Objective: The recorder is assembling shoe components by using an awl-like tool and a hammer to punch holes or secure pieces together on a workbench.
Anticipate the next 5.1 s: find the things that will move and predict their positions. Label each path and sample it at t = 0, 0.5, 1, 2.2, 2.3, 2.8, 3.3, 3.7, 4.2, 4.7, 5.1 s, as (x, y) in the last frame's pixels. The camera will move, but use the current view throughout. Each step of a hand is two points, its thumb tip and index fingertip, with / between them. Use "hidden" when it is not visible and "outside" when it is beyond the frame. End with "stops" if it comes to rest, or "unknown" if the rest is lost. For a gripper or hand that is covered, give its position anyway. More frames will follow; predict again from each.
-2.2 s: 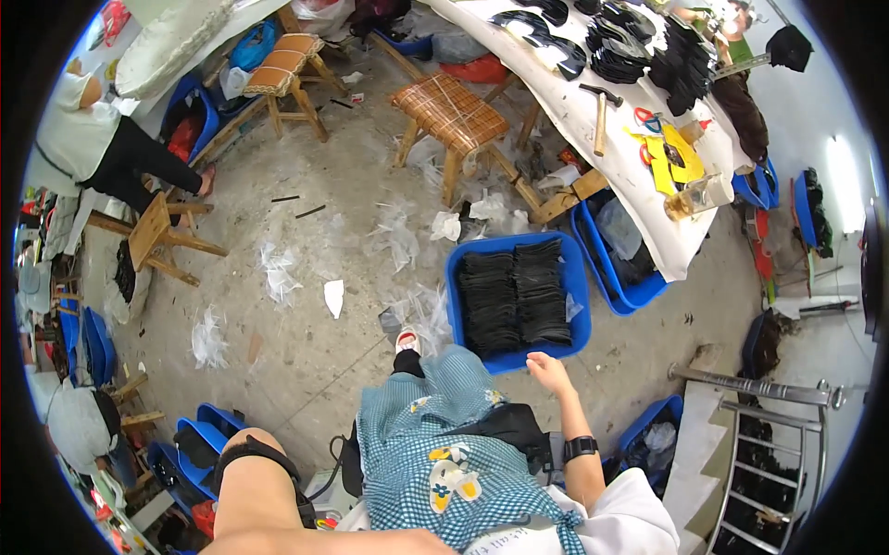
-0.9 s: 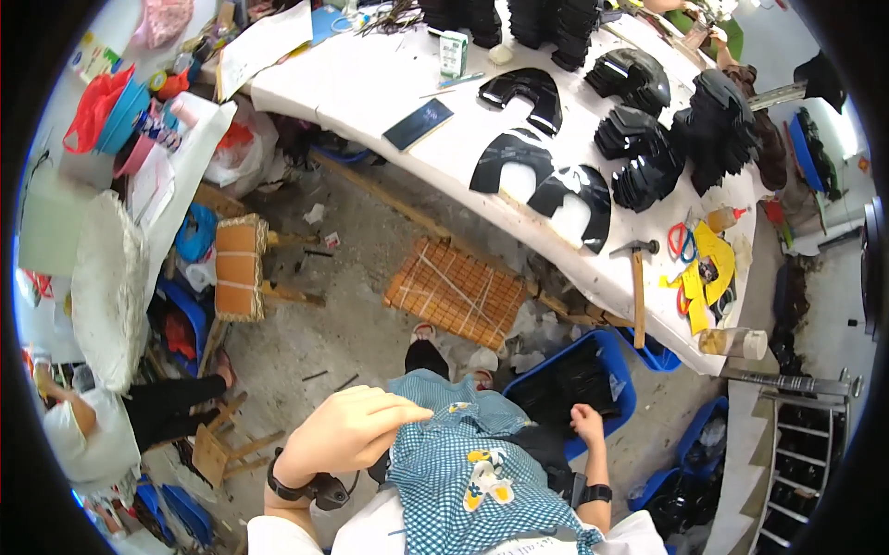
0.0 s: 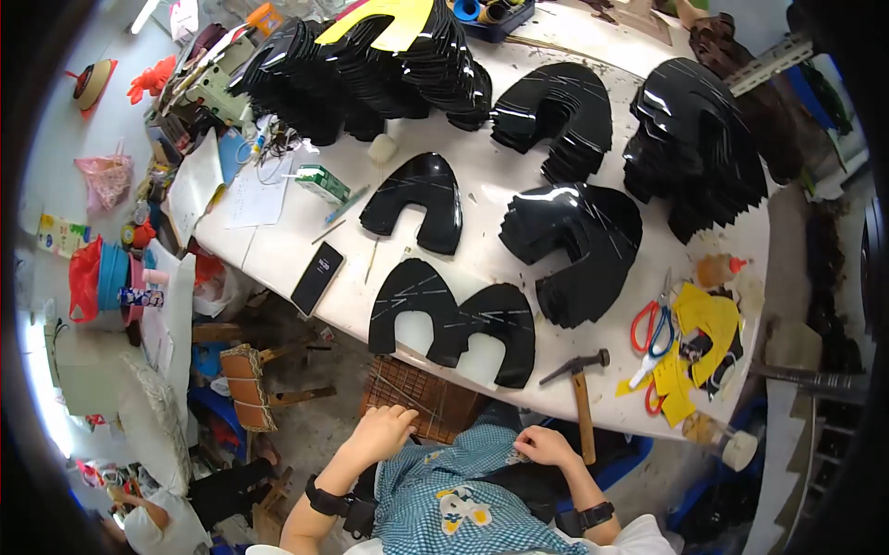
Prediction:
clear tea bottle: (713, 434) (713, 434) (713, 434) (713, 434) (713, 434) (719, 432) (707, 445) (481, 432) (456, 392) (465, 385) (468, 428)
beige bottle cap: (740, 450) (740, 450) (740, 450) (740, 450) (740, 450) (745, 446) (723, 463) (461, 446) (421, 393) (405, 341) (384, 402)
left hand: (411, 428)/(414, 413) (354, 349)/(350, 338) (361, 263)/(366, 254) (407, 311)/(404, 278) (405, 310)/(404, 279) (388, 309)/(392, 285) (400, 347)/(417, 340) (432, 449)/(445, 465) (435, 411)/(457, 396) (430, 345)/(440, 329) (374, 415)/(418, 394)
right hand: (515, 446)/(520, 443) (513, 421)/(514, 414) (480, 414)/(485, 410) (450, 382)/(453, 372) (456, 394)/(459, 381) (727, 421)/(738, 453) (704, 437)/(731, 463) (464, 451)/(487, 406) (437, 405)/(463, 371) (449, 408)/(479, 372) (453, 432)/(468, 436)

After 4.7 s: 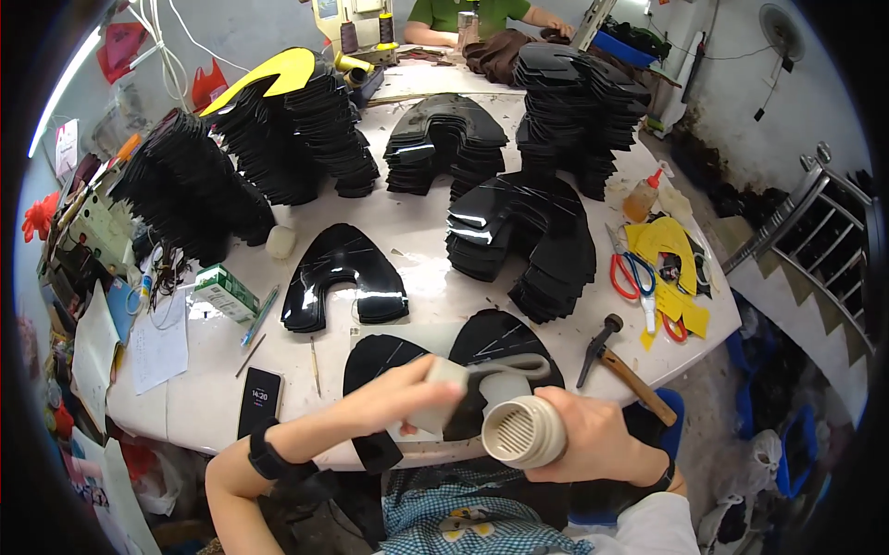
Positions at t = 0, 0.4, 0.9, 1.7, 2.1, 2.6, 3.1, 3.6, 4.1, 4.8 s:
clear tea bottle: (525, 427) (624, 405) (714, 363) (775, 351) (790, 343) (797, 345) (795, 344) (793, 339) (811, 340) (809, 339)
beige bottle cap: (438, 395) (461, 502) hidden hidden hidden hidden hidden hidden hidden hidden
left hand: (462, 398)/(450, 390) (443, 537)/(474, 481) outside/(477, 501) outside/(488, 509) outside/(486, 497) outside/(475, 487) outside/(472, 484) unknown
right hand: (526, 468)/(537, 395) (612, 432)/(653, 390) (688, 477)/(730, 473) unknown

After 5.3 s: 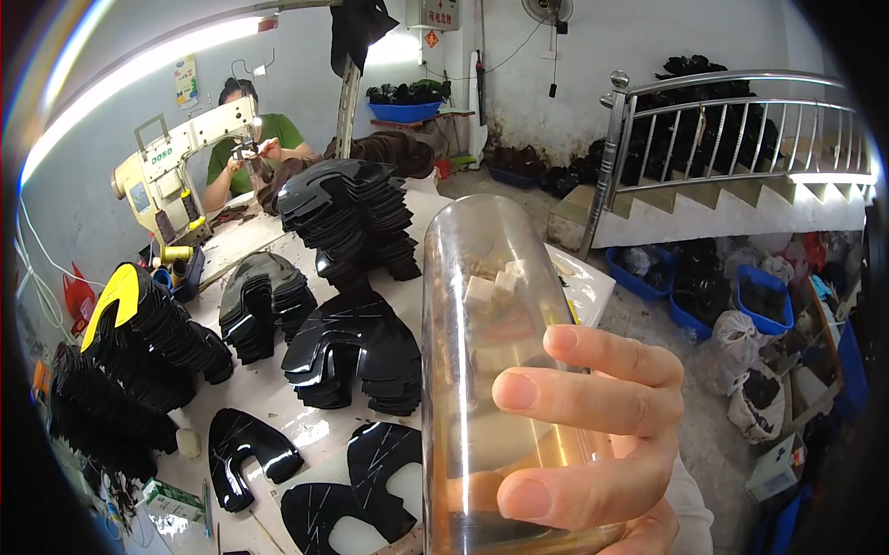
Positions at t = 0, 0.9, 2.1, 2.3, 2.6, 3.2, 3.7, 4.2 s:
clear tea bottle: (500, 372) (424, 476) (414, 522) (412, 516) (407, 527) (595, 285) (606, 267) (569, 279)
beige bottle cap: hidden (346, 516) (302, 414) (330, 464) (335, 492) (614, 242) (625, 226) (583, 243)
right hand: (445, 470)/outside (473, 526)/(436, 449) outside/(423, 527) outside/(425, 519) outside/(427, 533) (600, 274)/(606, 252) (604, 245)/(614, 237) (574, 356)/(575, 349)

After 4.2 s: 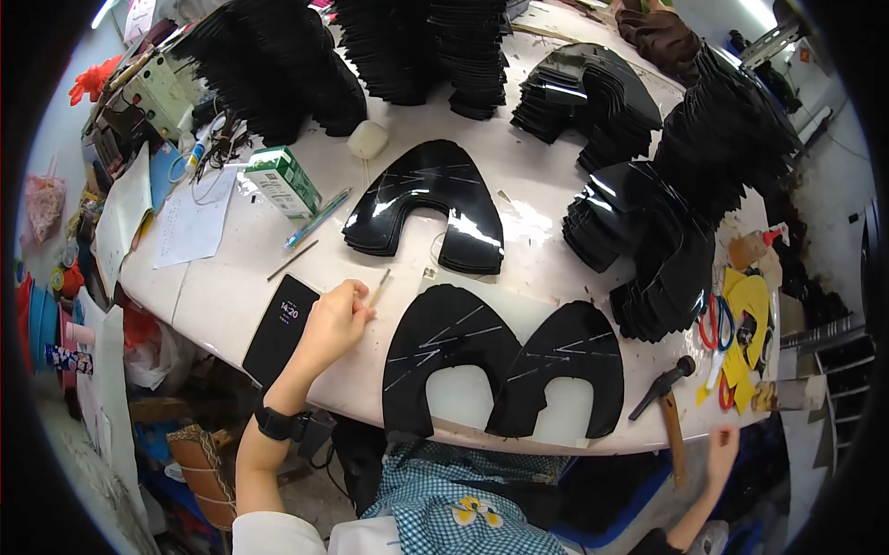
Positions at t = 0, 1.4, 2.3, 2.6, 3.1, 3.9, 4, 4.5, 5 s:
wooden-handled hammer: (671, 413) (597, 421) (652, 412) (649, 416) (643, 415) (646, 413) (640, 414) (580, 413) (539, 405)
thin metal punch: (376, 291) (549, 328) (565, 332) (563, 333) (568, 340) (545, 322) (469, 314) (387, 323) (403, 333)
left hand: (369, 309)/(360, 299) (542, 343)/(550, 342) (555, 349)/(566, 349) (556, 349)/(563, 348) (556, 352)/(566, 351) (534, 335)/(538, 334) (483, 337)/(487, 338) (406, 339)/(409, 339) (412, 344)/(417, 340)
right hand: (712, 433)/(718, 430) (593, 441)/(607, 420) (635, 439)/(644, 416) (633, 443)/(640, 422) (630, 443)/(637, 422) (629, 441)/(635, 417) (622, 441)/(628, 418) (568, 447)/(581, 422) (541, 438)/(543, 407)

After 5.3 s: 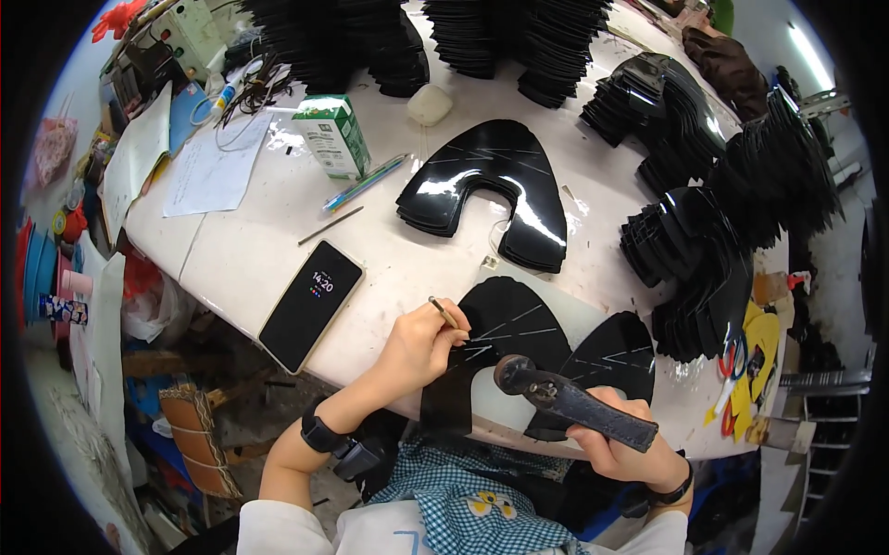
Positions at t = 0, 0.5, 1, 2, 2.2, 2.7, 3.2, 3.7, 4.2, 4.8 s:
wooden-handled hammer: (574, 402) (595, 395) (627, 379) (764, 435) (624, 379) (693, 414) (708, 428) stops
thin metal punch: (444, 314) (464, 335) (434, 305) (497, 352) (490, 356) (405, 291) (441, 374) (482, 464) (413, 323) hidden
black U-shaped leather upper: (506, 319) (506, 319) (506, 319) (506, 319) (506, 319) (506, 319) (519, 371) (571, 436) hidden hidden
black U-shaped leather upper: (615, 354) (615, 354) (615, 354) (615, 354) (615, 354) (615, 354) (633, 380) (641, 432) (744, 236) (744, 236)
left hand: (453, 332)/(458, 330) (461, 341)/(468, 338) (451, 324)/(454, 323) (487, 356)/(497, 347) (473, 358)/(489, 348) (413, 312)/(416, 305) (463, 389)/(455, 373) (517, 447)/(534, 437) (420, 327)/(438, 316) (461, 165)/(452, 153)
right hand: (570, 438)/(573, 404) (579, 425)/(585, 397) (597, 423)/(604, 393) (651, 471)/(644, 434) (601, 422)/(602, 385) (687, 427)/(700, 419) (654, 411)/(669, 398) (621, 441)/(650, 421) (717, 307)/(744, 283) (499, 456)/(497, 433)

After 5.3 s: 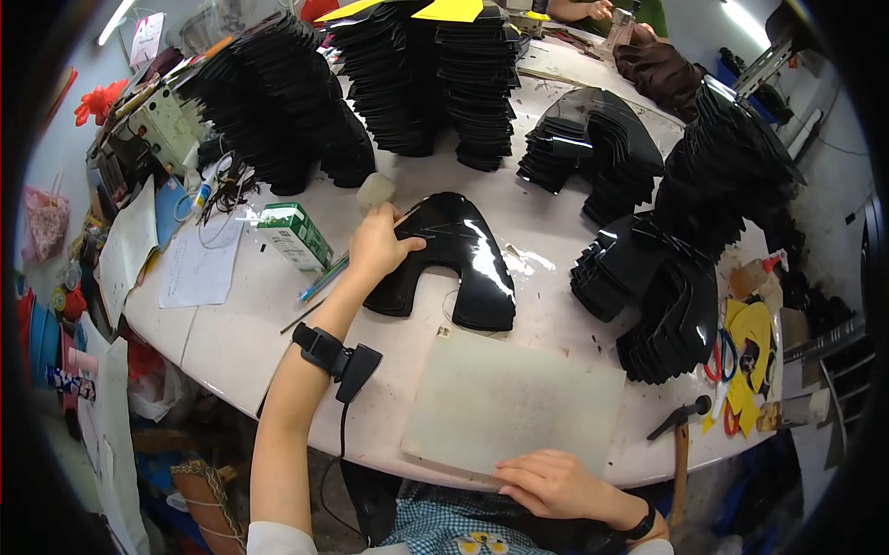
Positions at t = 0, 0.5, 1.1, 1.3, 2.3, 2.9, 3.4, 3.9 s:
thin metal punch: hidden hidden (402, 336) hidden hidden (547, 470) (498, 397) (467, 350)
black U-shaped leather upper: (447, 236) (440, 241) (417, 266) (403, 289) (503, 344) (549, 508) (513, 541) (586, 419)
black U-shaped leather upper: hidden hidden (402, 238) (405, 240) (489, 269) (500, 396) (504, 475) (463, 397)
left hand: (419, 244)/(395, 221) (401, 253)/(390, 246) (394, 300)/(392, 299) (384, 284)/(358, 260) (452, 250)/(451, 260) (540, 513)/(558, 472) (490, 458)/(499, 451) (453, 361)/(458, 352)
right hand: (504, 490)/(500, 475) (501, 467)/(495, 449) (454, 258)/(427, 224) (449, 261)/(440, 242) (558, 346)/(565, 355) (569, 518)/(546, 519) (562, 553)/(555, 546) (598, 396)/(600, 384)

